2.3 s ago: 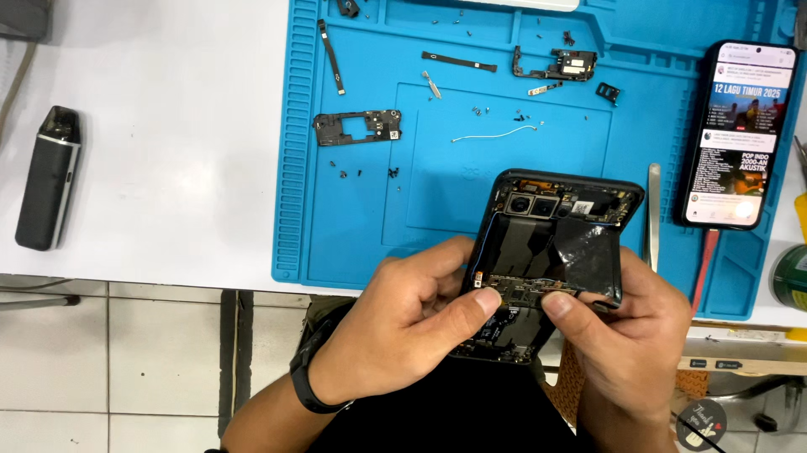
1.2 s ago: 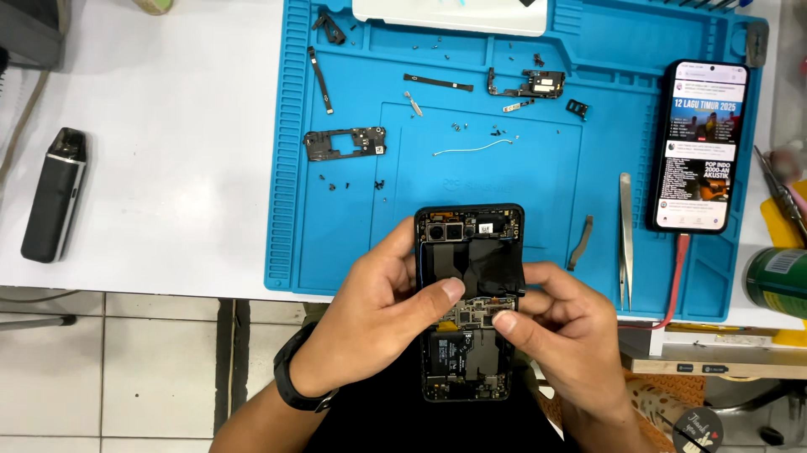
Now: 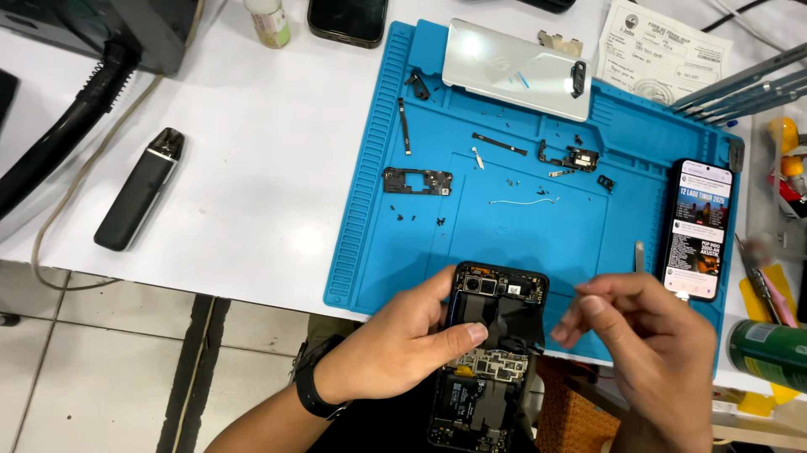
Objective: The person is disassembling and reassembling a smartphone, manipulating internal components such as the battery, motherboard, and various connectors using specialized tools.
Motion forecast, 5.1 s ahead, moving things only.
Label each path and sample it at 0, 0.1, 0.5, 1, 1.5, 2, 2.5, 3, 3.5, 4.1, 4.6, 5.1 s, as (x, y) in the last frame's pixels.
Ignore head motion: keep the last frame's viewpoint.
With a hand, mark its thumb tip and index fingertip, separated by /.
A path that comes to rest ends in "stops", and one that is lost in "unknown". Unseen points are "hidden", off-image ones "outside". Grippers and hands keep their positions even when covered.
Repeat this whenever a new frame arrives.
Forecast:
opened black smartphone: (489, 355) (486, 353) (486, 352) (487, 343) (489, 339) (494, 335) (511, 337) (510, 337) (507, 336) (500, 322) (499, 311) (496, 311)
black flex cable strip: (499, 143) (499, 143) (495, 143) (489, 141) (500, 138) (601, 324) (555, 329) (569, 321) (572, 323) (555, 325) (535, 339) (524, 339)
left hand: (484, 326)/(496, 287) (482, 326)/(497, 282) (473, 316)/(495, 264) (470, 308)/(484, 253) (473, 308)/(484, 251) (491, 317)/(475, 262) (510, 315)/(492, 252) (508, 316)/(490, 245) (504, 316)/(488, 244) (496, 306)/(475, 241) (516, 313)/(476, 238) (507, 307)/(472, 239)
right hand: (587, 301)/(578, 292) (584, 278)/(585, 273) (509, 144)/(511, 139) (506, 141)/(507, 145) (517, 137)/(520, 140) (608, 318)/(602, 322) (567, 325)/(589, 320) (581, 322)/(605, 310) (578, 326)/(604, 273) (562, 333)/(573, 328) (553, 342)/(560, 347) (539, 368)/(575, 348)

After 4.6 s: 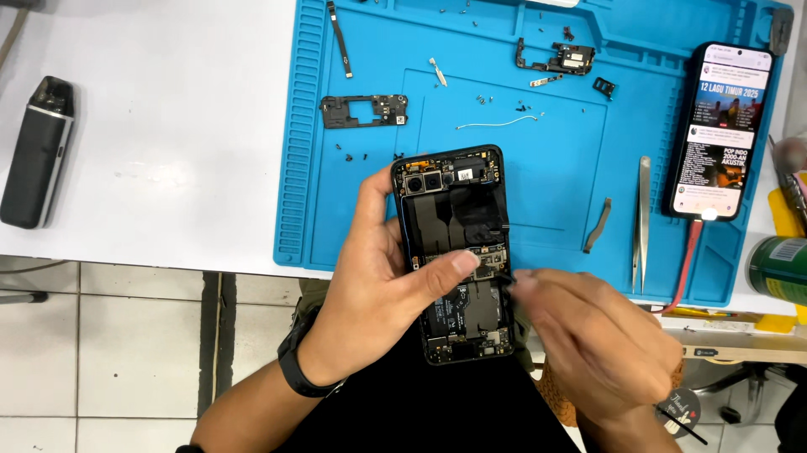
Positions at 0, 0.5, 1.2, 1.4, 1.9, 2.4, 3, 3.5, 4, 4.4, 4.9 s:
opened black smartphone: (454, 255) (453, 255) (461, 252) (466, 252) (463, 249) (461, 250) (463, 246) (453, 239) (459, 242) (464, 246) (470, 250)
black flex cable strip: (507, 281) (499, 280) (534, 277) (546, 268) (552, 270) (554, 266) (562, 266) (556, 280) (565, 294) (575, 318) (579, 320)
left hand: (470, 256)/(427, 171) (464, 250)/(424, 172) (443, 237)/(426, 158) (435, 256)/(437, 178) (437, 269)/(435, 170) (444, 276)/(426, 172) (435, 283)/(434, 197) (448, 281)/(429, 171) (446, 277)/(440, 169) (444, 286)/(447, 173) (447, 292)/(439, 170)
right hand: (523, 284)/(530, 289) (513, 311)/(551, 287) (542, 280)/(557, 282) (566, 278)/(572, 282) (571, 281)/(574, 283) (576, 281)/(576, 285) (581, 278)/(583, 285) (573, 287)/(576, 287) (584, 300)/(582, 302) (594, 322)/(591, 320) (597, 322)/(594, 320)

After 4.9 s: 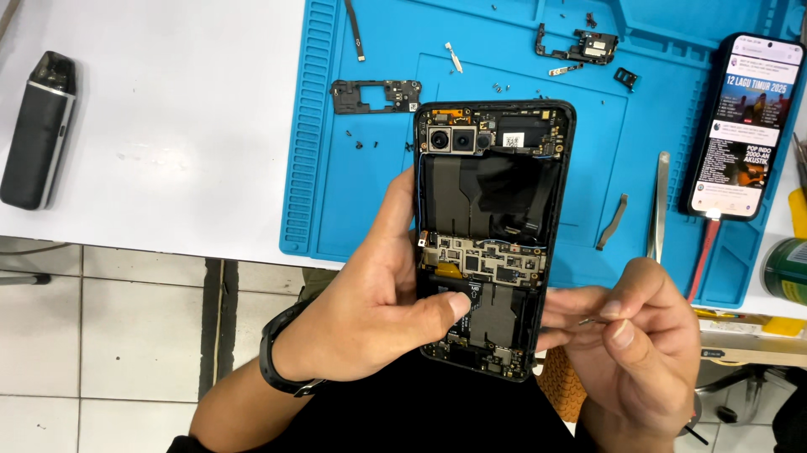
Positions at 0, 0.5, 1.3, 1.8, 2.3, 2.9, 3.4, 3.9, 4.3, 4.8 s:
opened black smartphone: (488, 244) (465, 226) (344, 268) (401, 198) (422, 212) (417, 235) (419, 233) (464, 230) (485, 248) (498, 272)
black flex cable strip: (598, 320) (605, 321) (494, 348) (628, 334) (615, 344) (595, 377) (579, 359) (570, 348) (564, 352) (561, 359)
left hand: (467, 288)/(460, 160) (458, 281)/(430, 157) (399, 308)/(342, 365) (422, 258)/(347, 146) (436, 276)/(385, 161) (439, 357)/(394, 205) (442, 362)/(410, 220) (421, 375)/(435, 214) (425, 383)/(439, 249) (445, 387)/(461, 265)
right hand: (617, 322)/(613, 319) (621, 331)/(623, 325) (535, 370)/(545, 369) (652, 336)/(654, 324) (643, 356)/(641, 350) (619, 387)/(620, 382) (595, 367)/(595, 363) (590, 356)/(585, 351) (585, 358)/(585, 349) (588, 367)/(588, 354)

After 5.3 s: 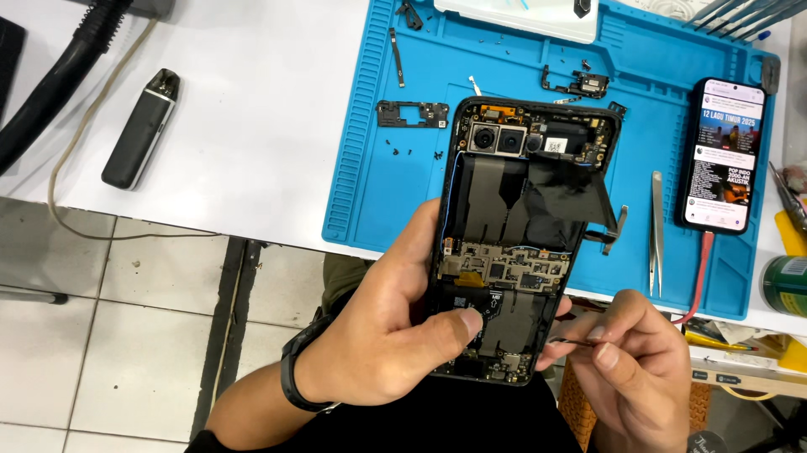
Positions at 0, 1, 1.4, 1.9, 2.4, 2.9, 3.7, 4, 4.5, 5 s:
opened black smartphone: (517, 248) (533, 264) (534, 273) (526, 276) (516, 259) (521, 251) (540, 259) (543, 269) (529, 280) (520, 269)
black flex cable strip: (577, 342) (581, 344) (581, 342) (583, 340) (583, 341) (581, 342) (582, 349) (580, 353) (606, 321) (606, 302)
left hand: (481, 302)/(496, 204) (491, 319)/(516, 231) (492, 324)/(522, 226) (496, 319)/(532, 230) (439, 256)/(465, 197) (446, 259)/(484, 195) (494, 294)/(520, 222) (503, 293)/(516, 240) (505, 284)/(518, 226) (501, 278)/(511, 223)
right hand: (604, 343)/(602, 336) (604, 344)/(602, 342) (605, 342)/(602, 339) (606, 344)/(602, 338) (604, 344)/(602, 337) (606, 343)/(604, 341) (603, 348)/(601, 343) (602, 349)/(603, 344) (634, 333)/(639, 331) (633, 321)/(642, 320)

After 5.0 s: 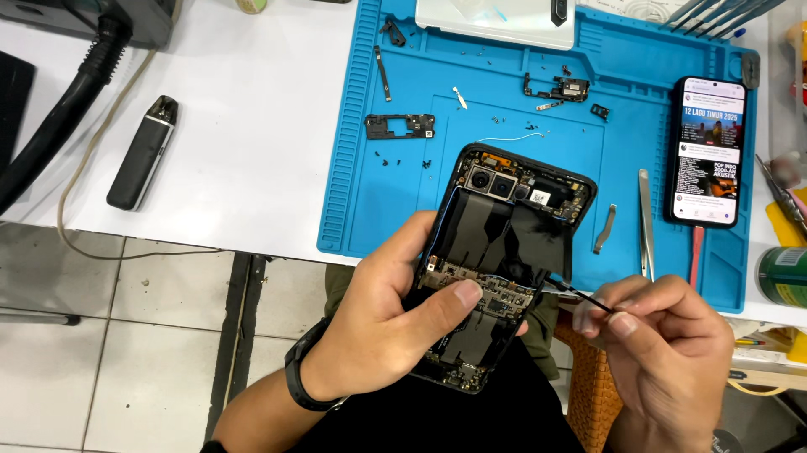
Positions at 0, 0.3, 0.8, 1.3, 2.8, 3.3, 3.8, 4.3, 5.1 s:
opened black smartphone: (494, 271) (509, 270) (500, 272) (470, 249) (516, 292) (518, 293) (502, 292) (495, 279) (420, 293)
black flex cable strip: (593, 301) (595, 305) (588, 285) (542, 214) hidden hidden (530, 205) stops
left hand: (474, 279)/(486, 227) (480, 297)/(486, 247) (485, 284)/(489, 224) (460, 254)/(460, 213) (510, 301)/(509, 257) (500, 286)/(497, 269) (519, 300)/(492, 237) (525, 293)/(480, 222) (450, 287)/(417, 229)
right hand: (619, 318)/(628, 316) (614, 314)/(624, 315) (614, 301)/(627, 303) (563, 222)/(559, 214) (615, 229)/(632, 230) (625, 256)/(632, 257) (594, 270)/(598, 268) (530, 312)/(580, 245) (512, 258)/(508, 258)

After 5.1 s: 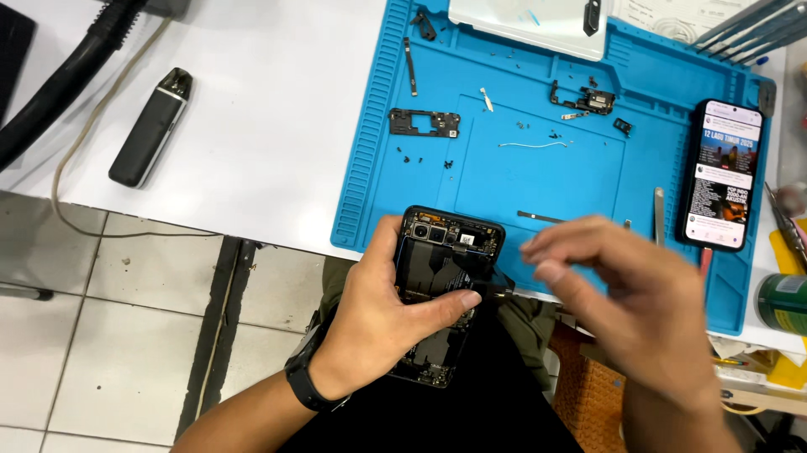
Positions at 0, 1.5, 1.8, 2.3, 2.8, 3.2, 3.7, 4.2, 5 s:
opened black smartphone: (441, 297) (381, 211) (447, 167) (524, 99) (515, 75) (517, 76) (541, 149) (597, 248) (612, 369)
black flex cable with silver connector: (411, 67) (490, 195) (532, 199) (564, 171) (578, 96) (577, 97) (607, 175) (664, 284) (615, 351)
left hand: (474, 294)/(440, 231) (414, 199)/(371, 142) (480, 150)/(446, 84) (566, 80)/(527, 39) (552, 57)/(504, 20) (552, 52)/(491, 44) (593, 120)/(536, 88) (667, 225)/(586, 179) (673, 370)/(621, 289)
right hand: (539, 269)/(535, 269) (499, 240)/(510, 222) (545, 257)/(557, 216) (570, 206)/(626, 178) (614, 166)/(667, 181) (604, 192)/(651, 168) (616, 276)/(628, 273) (576, 283)/(563, 273) (604, 366)/(628, 353)

